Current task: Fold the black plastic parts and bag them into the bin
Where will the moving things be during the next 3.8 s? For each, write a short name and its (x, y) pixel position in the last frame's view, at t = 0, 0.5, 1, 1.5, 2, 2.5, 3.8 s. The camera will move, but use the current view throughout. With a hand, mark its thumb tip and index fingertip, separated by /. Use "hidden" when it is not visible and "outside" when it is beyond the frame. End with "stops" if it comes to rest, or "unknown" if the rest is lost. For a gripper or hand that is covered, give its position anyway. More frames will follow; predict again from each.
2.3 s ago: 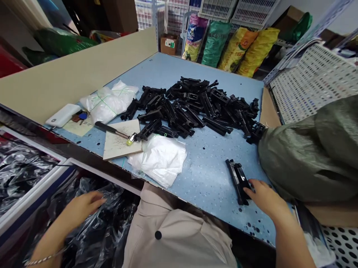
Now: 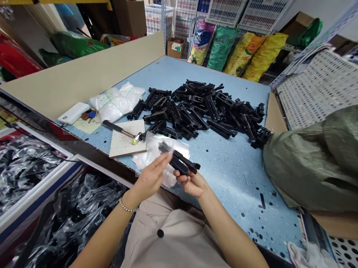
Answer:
pair of black plastic parts: (179, 160) (111, 212) hidden hidden hidden hidden hidden
pair of black plastic parts: hidden hidden (199, 140) (207, 168) (202, 162) (209, 180) (243, 200)
clear plastic bag: (161, 150) (112, 212) hidden hidden hidden hidden hidden
left hand: (162, 174)/(173, 157) (112, 207)/(118, 198) (112, 201)/(109, 203) (211, 169)/(204, 151) (202, 158)/(197, 145) (214, 174)/(205, 175) (200, 158)/(200, 156)
right hand: (179, 166)/(175, 166) (173, 162)/(169, 156) (200, 144)/(199, 143) (219, 165)/(213, 167) (202, 184)/(201, 190) (230, 135)/(228, 132) (203, 153)/(203, 158)

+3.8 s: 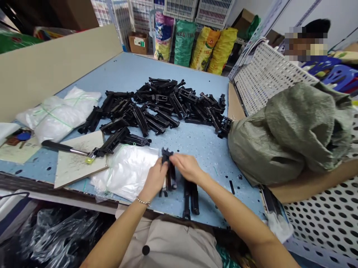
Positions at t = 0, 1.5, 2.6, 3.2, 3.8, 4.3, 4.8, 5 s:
pair of black plastic parts: hidden hidden hidden (153, 127) (167, 159) (161, 176) (154, 190) (164, 180)
pair of black plastic parts: hidden hidden hidden hidden hidden hidden (170, 190) (174, 182)
pair of black plastic parts: hidden hidden (163, 177) (172, 196) (172, 196) (172, 196) (172, 196) (181, 190)
pair of black plastic parts: hidden (160, 171) (189, 194) (189, 194) (189, 194) (189, 194) (189, 194) (190, 188)
pair of black plastic parts: (191, 197) (191, 197) (191, 197) (191, 197) (191, 197) (191, 197) (201, 190) (199, 186)
left hand: (168, 163)/(170, 160) (164, 158)/(166, 158) (166, 157)/(165, 151) (166, 175)/(166, 165) (166, 152)/(171, 150) (164, 161)/(167, 166) (161, 177)/(162, 183) (163, 167)/(166, 175)
right hand: (170, 157)/(172, 162) (170, 175)/(173, 182) (176, 155)/(175, 167) (160, 131)/(161, 126) (185, 162)/(179, 171) (169, 177)/(172, 184) (195, 195)/(196, 184) (199, 185)/(199, 170)

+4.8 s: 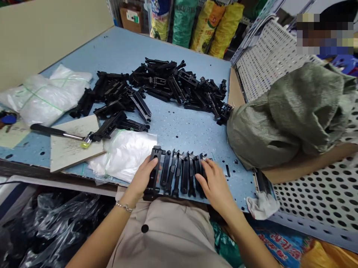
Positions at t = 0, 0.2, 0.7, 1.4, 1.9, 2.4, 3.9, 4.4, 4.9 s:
pair of black plastic parts: (154, 173) (163, 164) (149, 192) (157, 142) (134, 140) (128, 139) hidden hidden hidden
pair of black plastic parts: (171, 173) (174, 166) (174, 155) (174, 155) (174, 155) (174, 155) (167, 161) (159, 139) (151, 132)
pair of black plastic parts: (181, 174) (182, 171) (178, 167) stops
pair of black plastic parts: (191, 175) (190, 171) (185, 168) stops
pair of black plastic parts: (201, 173) (199, 169) (198, 164) stops
clear plastic bag: hidden hidden hidden (133, 156) (130, 163) (128, 166) hidden hidden hidden
left hand: (161, 160)/(162, 167) (163, 152)/(166, 159) (155, 168)/(163, 184) (133, 156)/(128, 158) (133, 157)/(122, 156) (126, 158)/(116, 159) (61, 208)/(60, 211) (137, 153)/(134, 155) (145, 152)/(143, 153)
right hand: (195, 177)/(195, 168) (198, 168)/(199, 155) (171, 191)/(165, 180) (164, 156)/(158, 155) (140, 153)/(135, 153) (133, 152)/(131, 153) (178, 148)/(168, 147) (164, 149)/(160, 148) (156, 142)/(154, 143)

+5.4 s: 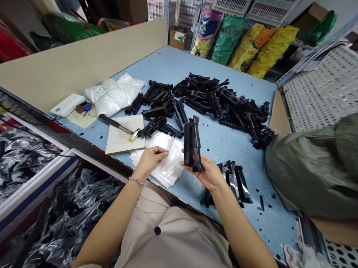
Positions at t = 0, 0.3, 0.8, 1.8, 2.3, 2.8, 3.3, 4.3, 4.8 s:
pair of black plastic parts: (192, 144) (176, 149) (176, 148) (169, 149) (173, 148) (173, 150) (175, 150) (172, 167) (146, 161)
clear plastic bag: (169, 155) (168, 163) (166, 165) (164, 167) (164, 166) (164, 167) (163, 167) (159, 163) (144, 157)
left hand: (170, 154)/(167, 154) (171, 157)/(168, 156) (169, 155)/(169, 155) (164, 158)/(162, 160) (161, 157)/(157, 158) (163, 157)/(163, 157) (154, 155)/(156, 156) (155, 159)/(158, 145) (151, 190)/(159, 179)
right hand: (194, 155)/(188, 155) (177, 157)/(174, 158) (176, 159)/(172, 159) (171, 159)/(169, 160) (174, 157)/(172, 157) (174, 161)/(171, 161) (177, 160)/(174, 161) (179, 176)/(177, 178) (167, 183)/(164, 171)

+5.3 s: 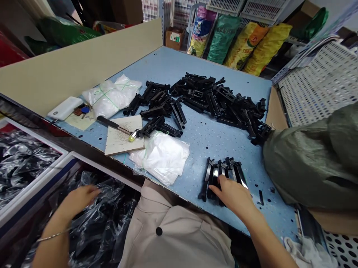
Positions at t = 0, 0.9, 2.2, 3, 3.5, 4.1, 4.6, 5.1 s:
pair of black plastic parts: (210, 179) (175, 147) (180, 150) (119, 181) hidden hidden hidden hidden
pair of black plastic parts: (226, 169) (226, 169) (226, 169) (226, 169) (225, 181) (208, 165) (192, 151) (192, 151)
clear plastic bag: hidden (166, 162) (162, 156) (118, 179) hidden hidden hidden hidden
right hand: (214, 187)/(220, 187) (178, 156)/(175, 155) (183, 160)/(181, 160) (181, 186)/(175, 176) (228, 191)/(229, 181) (205, 174)/(200, 166) (192, 160)/(188, 156) (190, 158)/(188, 157)

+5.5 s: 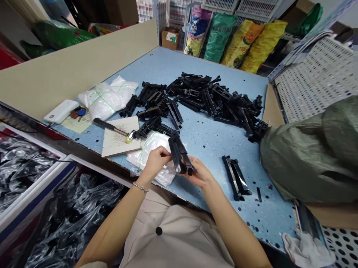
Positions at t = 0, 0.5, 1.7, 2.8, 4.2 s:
pair of black plastic parts: (236, 177) (236, 177) (236, 177) (236, 177) (172, 149)
clear plastic bag: (169, 162) (166, 156) hidden hidden hidden
left hand: (175, 157)/(168, 157) (154, 157)/(163, 149) unknown
right hand: (183, 160)/(182, 161) (186, 160)/(184, 158) (160, 173)/(156, 164) (184, 159)/(178, 156) (173, 158)/(167, 157)

